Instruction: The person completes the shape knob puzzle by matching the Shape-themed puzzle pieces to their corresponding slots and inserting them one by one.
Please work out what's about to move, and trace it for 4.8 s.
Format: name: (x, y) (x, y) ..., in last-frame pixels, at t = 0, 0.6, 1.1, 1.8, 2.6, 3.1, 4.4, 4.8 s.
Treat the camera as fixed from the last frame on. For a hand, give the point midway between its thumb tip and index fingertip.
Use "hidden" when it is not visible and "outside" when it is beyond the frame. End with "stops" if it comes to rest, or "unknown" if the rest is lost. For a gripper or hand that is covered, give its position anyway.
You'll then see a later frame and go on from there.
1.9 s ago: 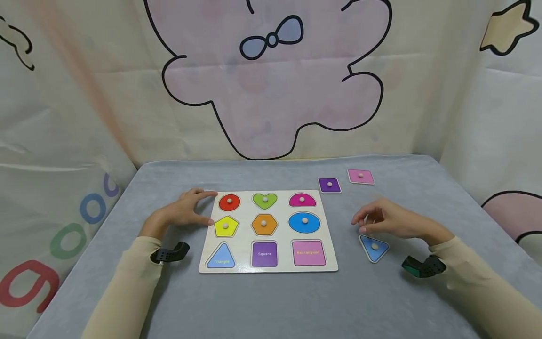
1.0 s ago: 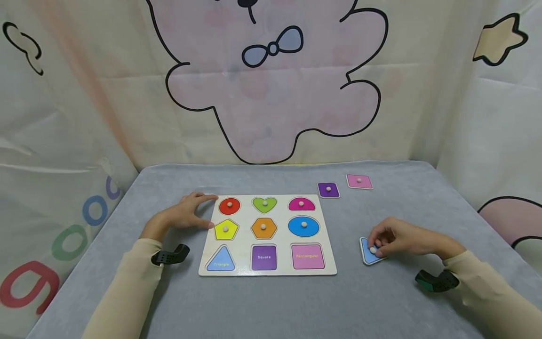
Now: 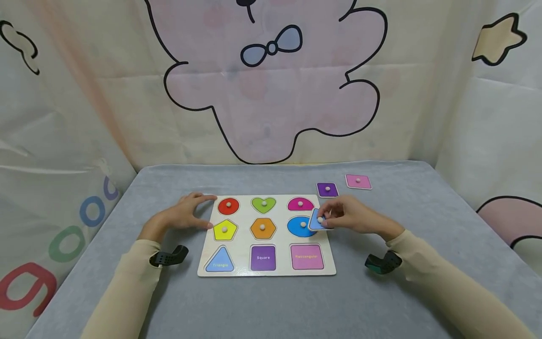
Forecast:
blue triangle puzzle piece: (320, 221) (299, 225) (276, 229) (250, 242) (229, 252) (220, 260) stops
right hand: (324, 224) (302, 227) (279, 233) (251, 244) (229, 255) (220, 262) stops

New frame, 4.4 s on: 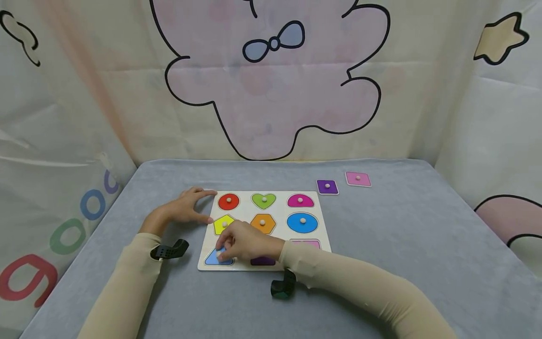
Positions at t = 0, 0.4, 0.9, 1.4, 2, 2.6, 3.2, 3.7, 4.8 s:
purple square puzzle piece: (327, 187) (327, 187) (327, 187) (327, 187) (327, 187) (327, 187) (328, 186) (327, 187) (310, 186)
right hand: (219, 258) (220, 255) (231, 247) (244, 235) (275, 196) (314, 173) (329, 184) (332, 188) (313, 187)

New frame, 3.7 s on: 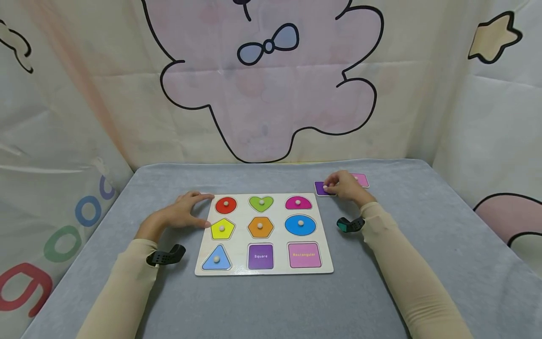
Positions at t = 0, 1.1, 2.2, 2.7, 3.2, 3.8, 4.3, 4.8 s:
purple square puzzle piece: (324, 188) (306, 188) (267, 227) (261, 239) (260, 250) (260, 255) stops
right hand: (329, 189) (310, 189) (270, 229) (264, 242) (262, 252) (262, 257) stops

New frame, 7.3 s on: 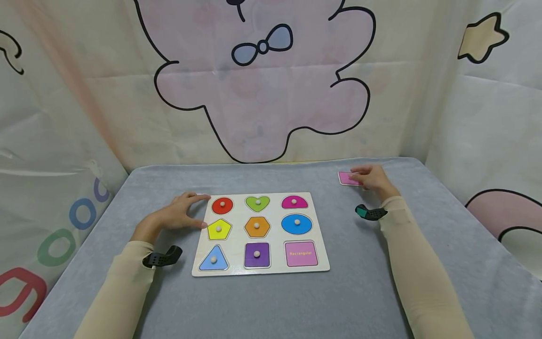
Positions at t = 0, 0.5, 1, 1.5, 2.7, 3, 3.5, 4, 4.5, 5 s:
pink rectangle puzzle piece: (351, 178) (350, 178) (350, 179) (341, 172) (324, 190) (316, 195) (308, 209) (302, 217) (302, 222) (304, 238)
right hand: (354, 174) (356, 178) (356, 178) (347, 172) (329, 190) (322, 197) (313, 210) (307, 219) (306, 225) (309, 241)

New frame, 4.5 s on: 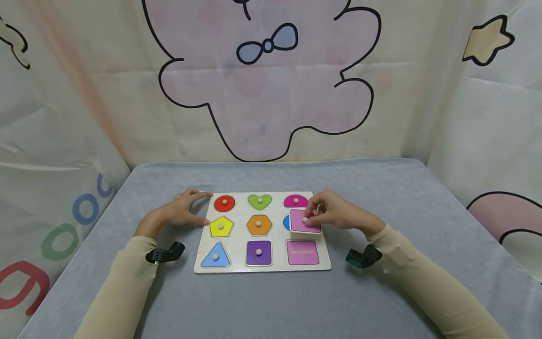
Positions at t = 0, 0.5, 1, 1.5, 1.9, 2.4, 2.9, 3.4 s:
pink rectangle puzzle piece: (306, 221) (307, 237) (303, 247) (304, 250) (304, 251) (302, 251) (302, 251) hidden
right hand: (309, 225) (311, 240) (306, 250) (307, 252) stops

